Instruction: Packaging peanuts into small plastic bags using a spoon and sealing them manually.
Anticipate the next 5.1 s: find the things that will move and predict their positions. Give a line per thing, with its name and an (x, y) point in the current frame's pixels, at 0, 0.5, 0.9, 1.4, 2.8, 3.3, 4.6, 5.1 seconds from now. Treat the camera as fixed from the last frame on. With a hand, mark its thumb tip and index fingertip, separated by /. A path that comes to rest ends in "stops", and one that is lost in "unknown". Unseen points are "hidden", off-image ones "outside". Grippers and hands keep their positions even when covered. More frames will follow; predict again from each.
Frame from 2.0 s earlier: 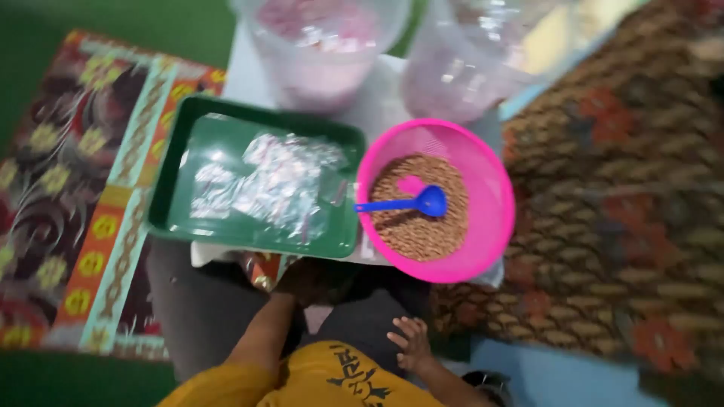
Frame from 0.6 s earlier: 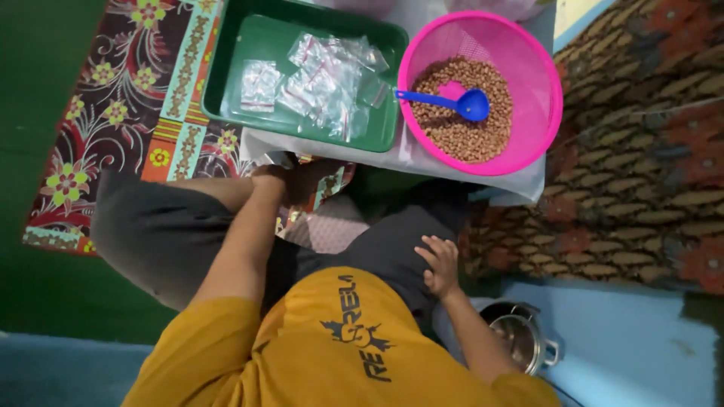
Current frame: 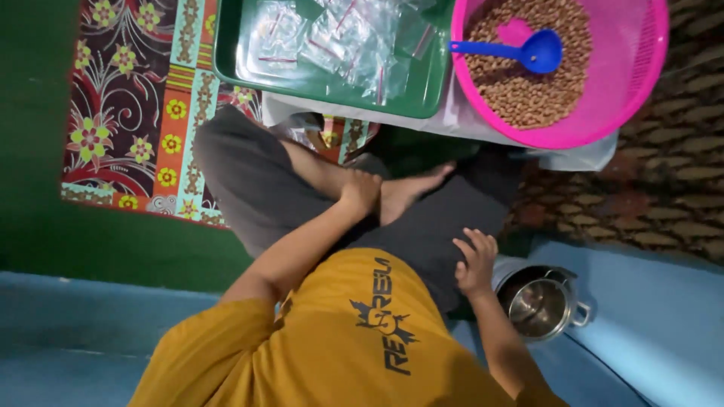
blue plastic spoon: (515, 52) (515, 52) (515, 52) (515, 52) (515, 52) (515, 52) (539, 85) (554, 90)
small clear zip bag: (276, 45) (276, 45) (276, 45) (282, 74) (366, 156) (385, 165) (446, 55) (464, 62)
left hand: (370, 183)/(371, 184) (332, 125)/(330, 119) (267, 99)/(273, 74) (271, 86)/(281, 77) (358, 172)/(369, 175) (376, 176)/(386, 160) (429, 73)/(442, 64) (444, 66)/(453, 59)
right hand: (459, 267)/(453, 239) (452, 254)/(445, 228) (442, 192)/(439, 191) (336, 206)/(334, 205) (380, 166)/(382, 174) (455, 133)/(458, 130) (549, 112)/(552, 94) (565, 119)/(570, 99)

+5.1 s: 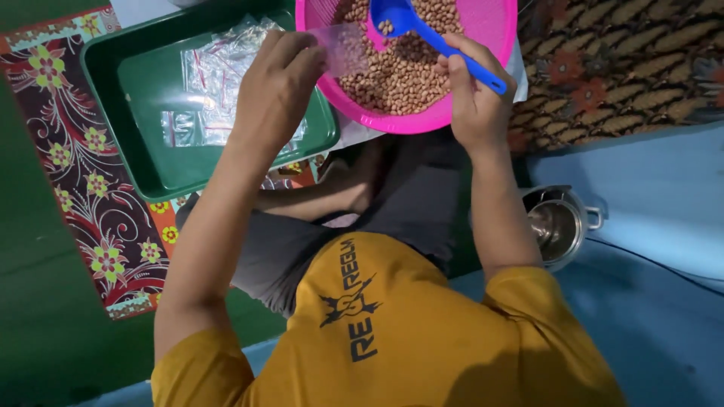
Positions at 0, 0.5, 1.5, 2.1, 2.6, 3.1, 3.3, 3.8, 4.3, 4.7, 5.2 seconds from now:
blue plastic spoon: (430, 36) (439, 33) (418, 47) (396, 67) stops
small clear zip bag: (343, 50) (351, 47) (351, 56) (352, 167) (316, 182) (298, 190) (333, 127) hidden hidden hidden hidden
small clear zip bag: (182, 128) (182, 128) (182, 128) (182, 128) (182, 128) (182, 128) (182, 128) (185, 124) (177, 123) (178, 168) (275, 202)
left hand: (320, 66)/(323, 57) (331, 63)/(332, 50) (345, 65)/(335, 44) (350, 176)/(352, 161) (313, 187)/(310, 182) (292, 191)/(294, 191) (270, 175)/(251, 157) (209, 144)/(198, 138) (189, 139)/(178, 144) (178, 158)/(170, 162) (290, 215)/(279, 203)
right hand: (454, 58)/(450, 37) (463, 59)/(461, 38) (435, 91)/(437, 71) (365, 176)/(374, 135) (315, 178)/(318, 174) (303, 186)/(302, 189) (371, 112)/(366, 119) outside unknown

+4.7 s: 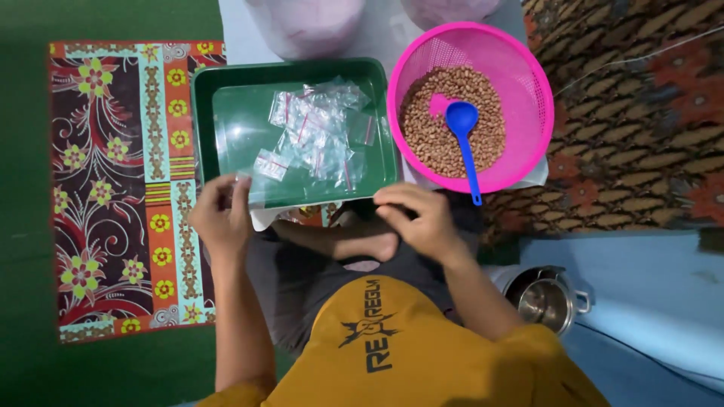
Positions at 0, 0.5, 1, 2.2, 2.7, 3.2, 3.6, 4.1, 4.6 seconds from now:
blue plastic spoon: (465, 145) (465, 145) (465, 145) (465, 145) (465, 145) (465, 145) (465, 145) (464, 134) (455, 118)
small clear zip bag: (247, 188) (332, 233) (343, 217) (338, 213) (341, 210) (337, 208) (349, 213) (368, 195) (364, 192)
left hand: (251, 179)/(242, 181) (345, 247)/(333, 235) (331, 227)/(328, 221) (346, 230)/(344, 226) (349, 224)/(347, 221) (342, 226)/(349, 223) (349, 232)/(345, 232) (353, 205)/(353, 199) (344, 203)/(343, 192)
right hand: (376, 209)/(377, 198) (345, 244)/(344, 227) (357, 216)/(355, 212) (349, 224)/(348, 217) (350, 221)/(349, 213) (356, 214)/(354, 210) (383, 211)/(383, 209) (477, 176)/(483, 166) (457, 127)/(456, 110)

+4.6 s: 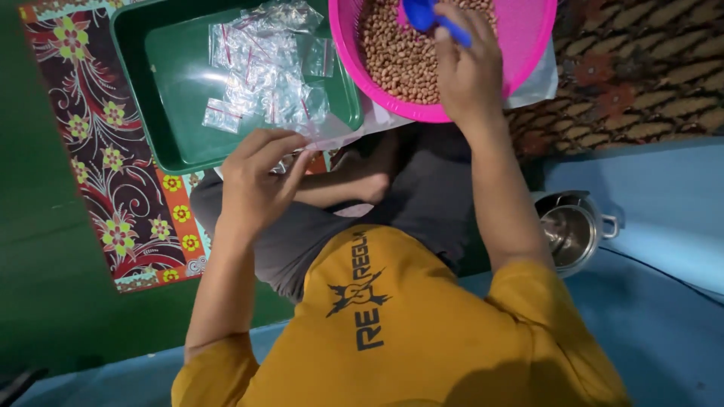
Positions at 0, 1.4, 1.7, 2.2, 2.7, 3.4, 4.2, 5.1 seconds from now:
blue plastic spoon: (436, 19) (480, 11) (475, 15) (463, 21) (440, 51) (452, 51) stops
small clear zip bag: (328, 136) (391, 51) (396, 42) (400, 38) (391, 46) (368, 152) (339, 165) hidden
left hand: (309, 151)/(304, 138) (378, 44)/(377, 40) (383, 41)/(380, 13) (395, 39)/(389, 5) (391, 38)/(378, 31) (360, 155)/(361, 150) (337, 168)/(336, 170) (322, 184)/(320, 173)
right hand: (441, 31)/(439, 8) (504, 43)/(506, 17) (502, 46)/(502, 20) (491, 55)/(492, 28) (432, 105)/(447, 46) (366, 154)/(371, 145) (343, 165)/(341, 167) outside

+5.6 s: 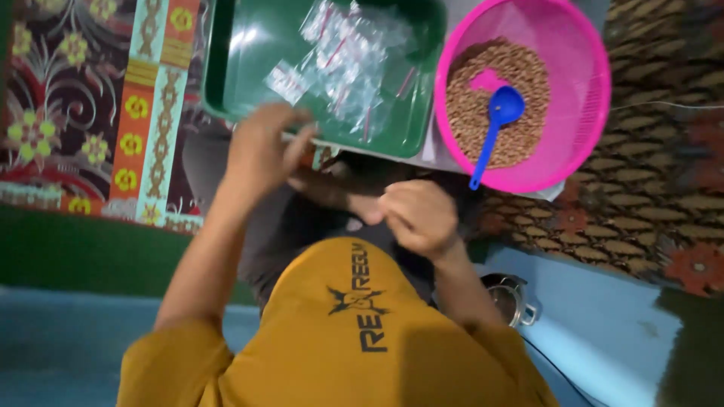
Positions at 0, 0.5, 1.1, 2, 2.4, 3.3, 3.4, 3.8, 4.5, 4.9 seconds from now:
blue plastic spoon: (494, 129) (494, 129) (494, 129) (494, 129) (494, 129) (494, 129) (494, 129) (489, 123) (491, 93) (487, 97)
small clear zip bag: (287, 81) (288, 86) (357, 198) (346, 183) (345, 178) (380, 194) (379, 181) (368, 167) (363, 165) (379, 142)
left hand: (312, 133)/(305, 121) (277, 86)/(276, 82) (352, 205)/(347, 200) (352, 209)/(350, 204) (369, 226)/(352, 199) (372, 221)/(371, 195) (370, 200)/(372, 182) (354, 177)/(362, 171) (339, 164)/(351, 153) (354, 142)/(365, 135)
right hand: (384, 208)/(384, 203) (376, 207)/(372, 200) (362, 210)/(368, 199) (353, 204)/(358, 202) (367, 208)/(364, 205) (433, 216)/(422, 207) (488, 195)/(480, 184) (482, 153)/(474, 134) (495, 120)/(510, 101) (493, 126)/(505, 104)

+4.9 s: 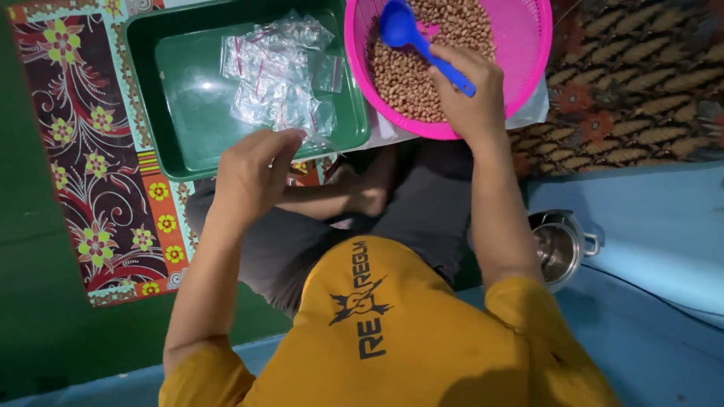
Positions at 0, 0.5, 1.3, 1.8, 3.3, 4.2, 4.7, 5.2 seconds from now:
blue plastic spoon: (421, 45) (444, 45) (472, 48) (448, 61) (416, 77) stops
small clear zip bag: (311, 138) (341, 99) (383, 67) (388, 72) (377, 158) (359, 172) (496, 129) hidden
left hand: (293, 146)/(299, 136) (318, 100)/(323, 87) (376, 67)/(379, 46) (386, 71)/(376, 40) (373, 163)/(375, 160) (353, 174)/(354, 169) (285, 130)/(269, 94) (260, 131)/(258, 131)
right hand: (433, 72)/(432, 46) (459, 73)/(464, 48) (486, 76)/(498, 55) (465, 99)/(471, 81) (379, 161)/(377, 156) (366, 170)/(366, 171) (541, 100)/(536, 92) (664, 63)/(654, 69)

